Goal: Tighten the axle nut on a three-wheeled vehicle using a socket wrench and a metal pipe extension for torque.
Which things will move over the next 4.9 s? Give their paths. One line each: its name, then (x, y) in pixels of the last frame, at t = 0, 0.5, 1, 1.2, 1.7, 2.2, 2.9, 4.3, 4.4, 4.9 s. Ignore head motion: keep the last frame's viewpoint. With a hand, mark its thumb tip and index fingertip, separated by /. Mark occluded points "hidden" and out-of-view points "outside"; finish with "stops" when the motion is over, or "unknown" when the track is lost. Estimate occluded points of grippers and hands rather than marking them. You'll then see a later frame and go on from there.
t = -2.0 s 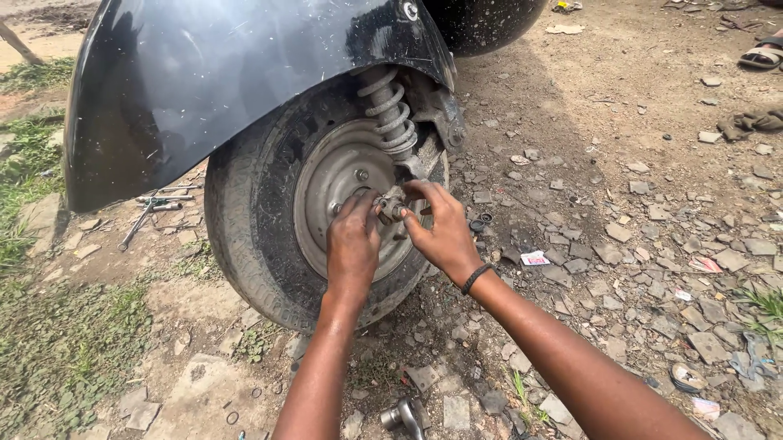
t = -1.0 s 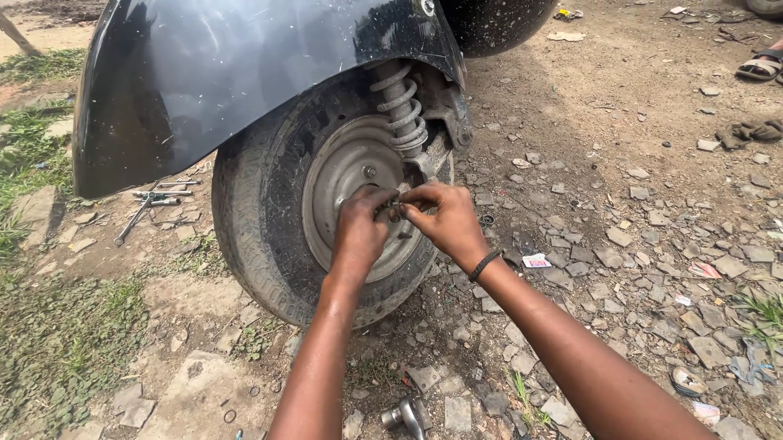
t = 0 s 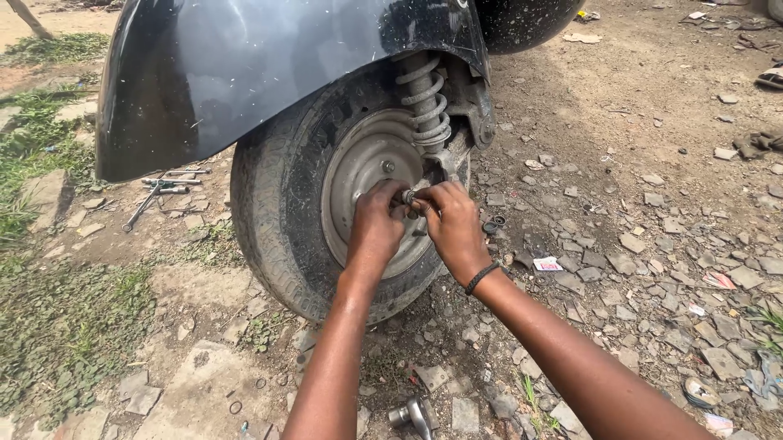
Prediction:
left hand: (401, 206)/(408, 185) (405, 207)/(405, 189) (411, 205)/(404, 188) (411, 207)/(404, 187) (410, 201)/(412, 187) (402, 205)/(411, 184) (408, 216)/(405, 190) (396, 222)/(397, 214) stops
right hand: (419, 203)/(421, 196) (415, 193)/(424, 191) (410, 187)/(426, 192) (413, 181)/(427, 189) (418, 185)/(428, 201) (418, 205)/(426, 197) (422, 206)/(436, 186) (425, 205)/(424, 189) (419, 200)/(426, 190) (415, 198)/(427, 190)

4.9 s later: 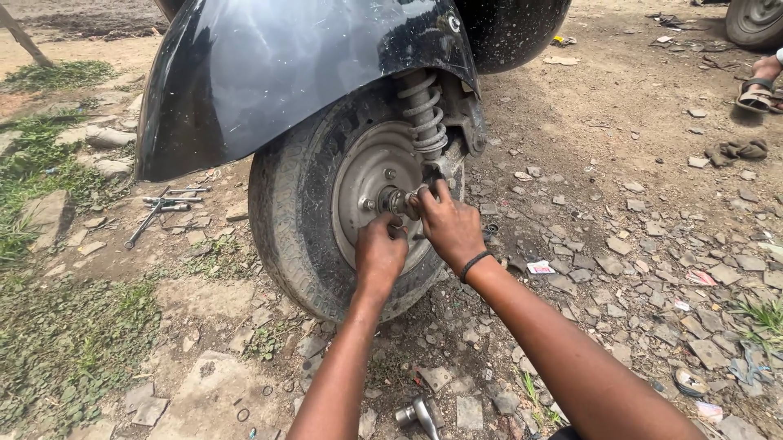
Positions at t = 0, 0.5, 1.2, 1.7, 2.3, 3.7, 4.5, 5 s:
wheel with black tyre and grey rim: (362, 197) (362, 197) (362, 197) (362, 197) (362, 197) (366, 203) (377, 215) (377, 215)
left hand: (399, 226)/(399, 221) (410, 229)/(399, 198) (403, 229)/(387, 192) (408, 240)/(386, 197) (402, 256)/(387, 211) (288, 212)/(203, 196) (282, 378)/(259, 363) (287, 377)/(275, 359)
right hand: (415, 202)/(425, 195) (410, 205)/(421, 196) (417, 212)/(420, 197) (416, 205)/(428, 198) (416, 208)/(427, 200) (416, 206)/(430, 202) (433, 209)/(437, 201) (438, 214)/(444, 204)

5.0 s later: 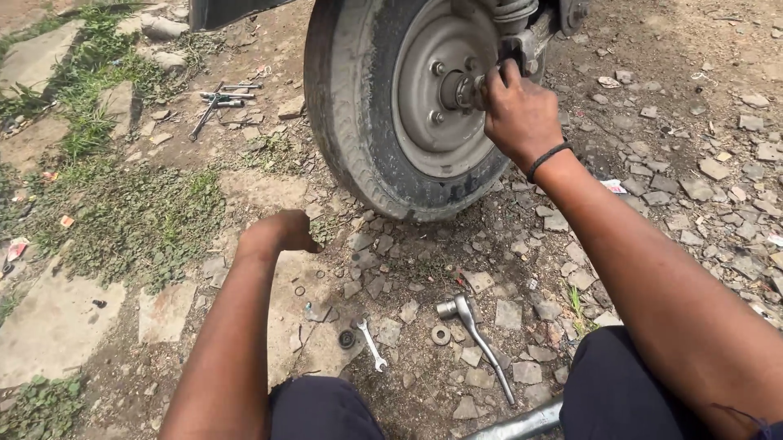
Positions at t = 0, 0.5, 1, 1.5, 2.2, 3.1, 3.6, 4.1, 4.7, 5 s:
small silver open-end spanner: (372, 346) (388, 296) (408, 234) (433, 153) (440, 62) (460, 42) (456, 37) (456, 6) (434, 14) outside
left hand: (319, 248)/(308, 233) (356, 317)/(351, 313) (344, 311)/(342, 298) (414, 165)/(407, 151) (439, 94)/(436, 94) (444, 91)/(440, 89) (447, 82)/(442, 88) (421, 72)/(415, 75) (410, 66)/(406, 64) (398, 58)/(388, 57)
right hand: (485, 88)/(493, 76) (474, 81)/(483, 68) (483, 92)/(479, 75) (477, 91)/(483, 79) (491, 95)/(495, 86) (478, 114)/(456, 81) (477, 114)/(456, 77) (483, 109)/(456, 76) (453, 93)/(451, 70) (453, 78)/(457, 52)

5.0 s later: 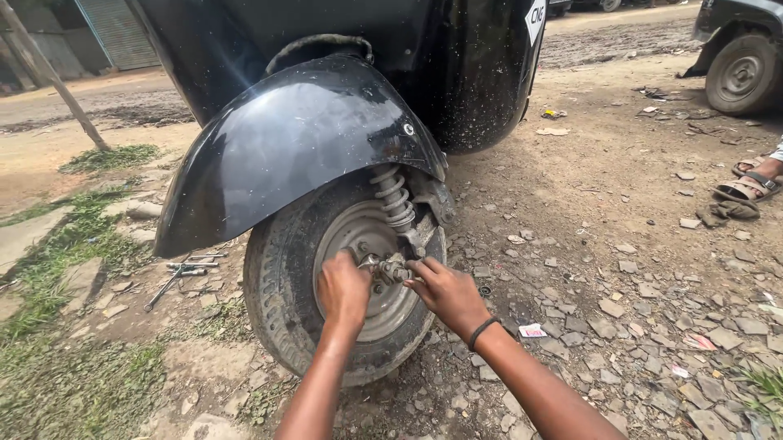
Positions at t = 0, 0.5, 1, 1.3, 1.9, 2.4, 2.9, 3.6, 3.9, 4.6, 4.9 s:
small silver open-end spanner: (366, 264) (386, 289) (388, 289) (384, 280) (387, 280) (383, 275) (385, 263) (376, 273) (378, 273) (399, 290) (398, 280)
left hand: (363, 270)/(355, 268) (383, 293)/(385, 304) (391, 294)/(391, 295) (383, 282)/(380, 284) (388, 287)/(380, 294) (385, 281)/(378, 282) (381, 262)/(373, 260) (363, 265)/(365, 272) (375, 279)/(380, 270) (401, 305)/(398, 291) (400, 288)/(402, 287)
right hand: (407, 286)/(408, 266) (403, 294)/(409, 283) (404, 289)/(402, 275) (409, 295)/(405, 276) (404, 299)/(397, 270) (407, 304)/(402, 272) (411, 308)/(404, 276) (419, 314)/(419, 276) (405, 273)/(417, 257) (406, 284)/(411, 264) (405, 283)/(416, 260)

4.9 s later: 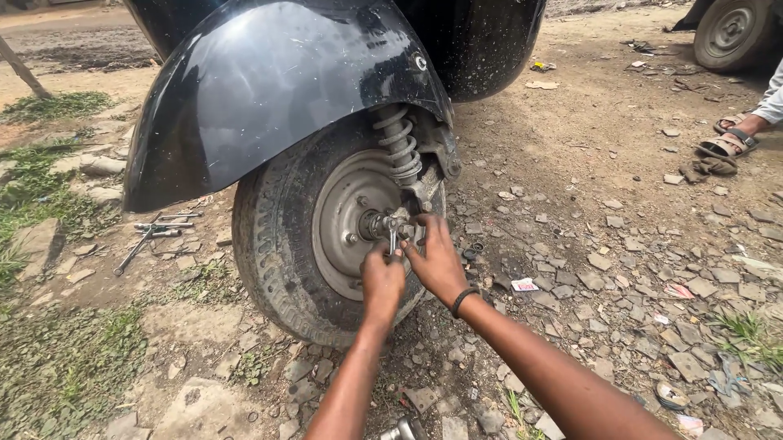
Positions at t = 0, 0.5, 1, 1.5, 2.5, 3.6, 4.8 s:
small silver open-end spanner: (393, 242) (393, 237) (401, 235) (396, 238) (390, 240) (381, 240) (374, 241)
left hand: (396, 250)/(397, 249) (395, 251)/(399, 255) (396, 241)/(393, 247) (391, 243)/(391, 252) (379, 250)/(378, 255) (386, 251)/(382, 263) (373, 256)/(369, 257)
right hand: (402, 245)/(413, 221) (399, 252)/(379, 259) (402, 243)/(380, 245) (404, 244)/(404, 240) (401, 232)/(414, 226) (391, 245)/(404, 224) (396, 259)/(408, 220)

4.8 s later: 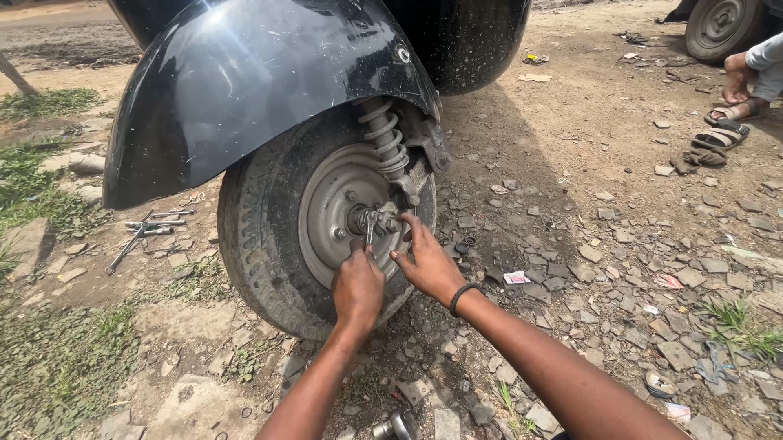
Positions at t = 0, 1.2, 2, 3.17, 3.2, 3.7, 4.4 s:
small silver open-end spanner: (369, 236) (379, 235) (378, 224) (405, 232) (405, 240) (378, 231) (374, 223)
left hand: (368, 251)/(364, 253) (377, 242)/(380, 250) (385, 244)/(378, 241) (401, 241)/(406, 254) (402, 245)/(406, 258) (386, 235)/(379, 240) (374, 234)/(369, 234)
right hand: (392, 254)/(404, 214) (392, 256)/(403, 217) (387, 246)/(371, 245) (413, 236)/(399, 248) (415, 235)/(402, 247) (400, 233)/(403, 235) (383, 226)/(385, 235)

